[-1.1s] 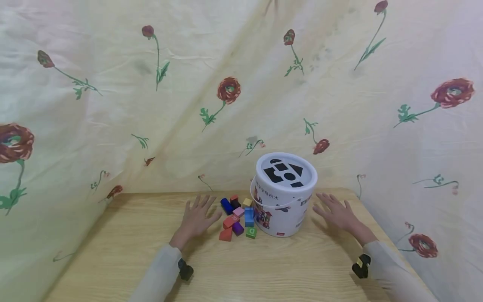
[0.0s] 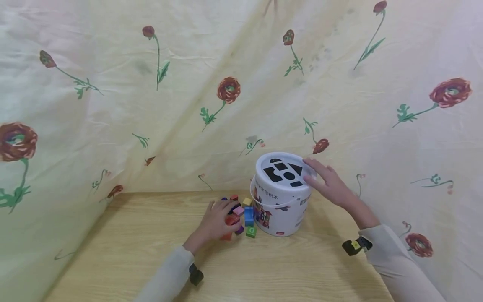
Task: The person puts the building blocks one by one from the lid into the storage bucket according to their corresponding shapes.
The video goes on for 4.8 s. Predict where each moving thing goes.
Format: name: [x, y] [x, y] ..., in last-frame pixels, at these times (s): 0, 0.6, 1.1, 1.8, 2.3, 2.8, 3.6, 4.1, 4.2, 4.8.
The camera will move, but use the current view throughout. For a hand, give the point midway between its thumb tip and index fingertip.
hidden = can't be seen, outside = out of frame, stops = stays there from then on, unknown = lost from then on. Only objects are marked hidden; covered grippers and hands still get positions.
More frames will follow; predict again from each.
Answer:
purple cylinder block: [239, 230] [239, 230] [238, 227] [239, 228] [241, 212] [248, 175] [282, 151] [291, 157] [292, 159] [292, 166]
left hand: [248, 213] [247, 224] [247, 229] [250, 231] [252, 213] [257, 175] [291, 150] [300, 157] [300, 159] [300, 167]

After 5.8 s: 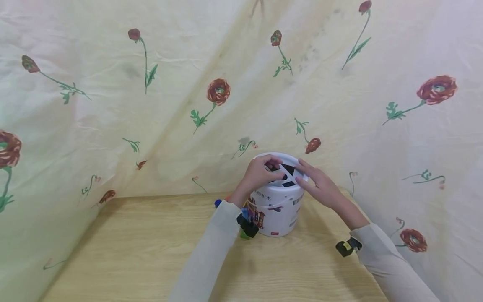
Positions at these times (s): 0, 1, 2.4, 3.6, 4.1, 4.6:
left hand: [291, 168] [286, 166] [247, 209] [231, 234] [228, 239] [227, 242]

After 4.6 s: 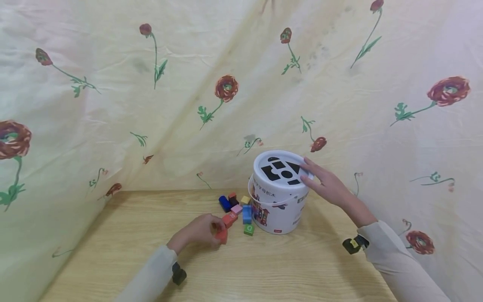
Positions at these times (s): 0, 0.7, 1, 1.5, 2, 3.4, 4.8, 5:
orange-red triangle block: [222, 236] [226, 221] [231, 206] [250, 175] [281, 159] hidden hidden hidden
left hand: [231, 238] [234, 222] [238, 206] [257, 175] [287, 160] [299, 163] [256, 174] [251, 185]

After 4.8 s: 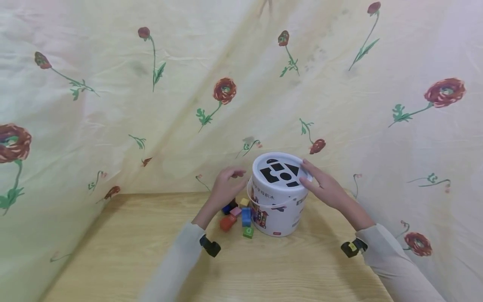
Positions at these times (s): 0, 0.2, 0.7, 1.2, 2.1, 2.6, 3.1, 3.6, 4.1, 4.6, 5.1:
light blue arch block: [246, 217] [246, 217] [246, 217] [247, 216] [247, 217] [245, 214] [240, 208] [232, 194] [236, 176] [250, 166] [263, 166]
left hand: [255, 176] [250, 187] [250, 213] [251, 217] [252, 217] [251, 215] [246, 207] [239, 191] [243, 175] [259, 164] [273, 165]

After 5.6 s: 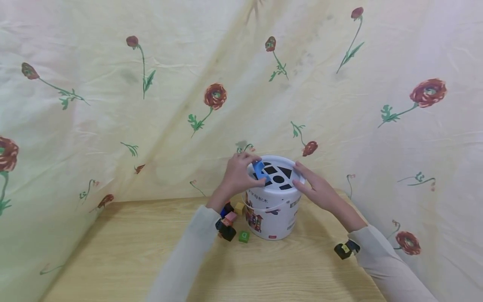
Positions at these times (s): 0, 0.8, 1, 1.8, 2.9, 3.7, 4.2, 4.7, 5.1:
left hand: [272, 170] [272, 173] [272, 173] [271, 174] [271, 173] [252, 174] [245, 188] [247, 202] [248, 205]

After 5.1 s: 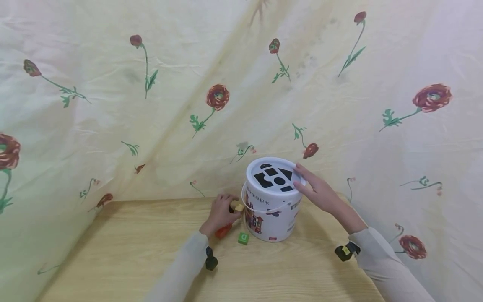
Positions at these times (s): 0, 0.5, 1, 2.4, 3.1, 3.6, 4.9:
yellow cube block: [239, 208] [239, 208] [239, 208] [238, 213] [234, 205] [228, 183] [252, 164]
left hand: [248, 207] [248, 209] [248, 209] [249, 215] [245, 206] [237, 183] [263, 163]

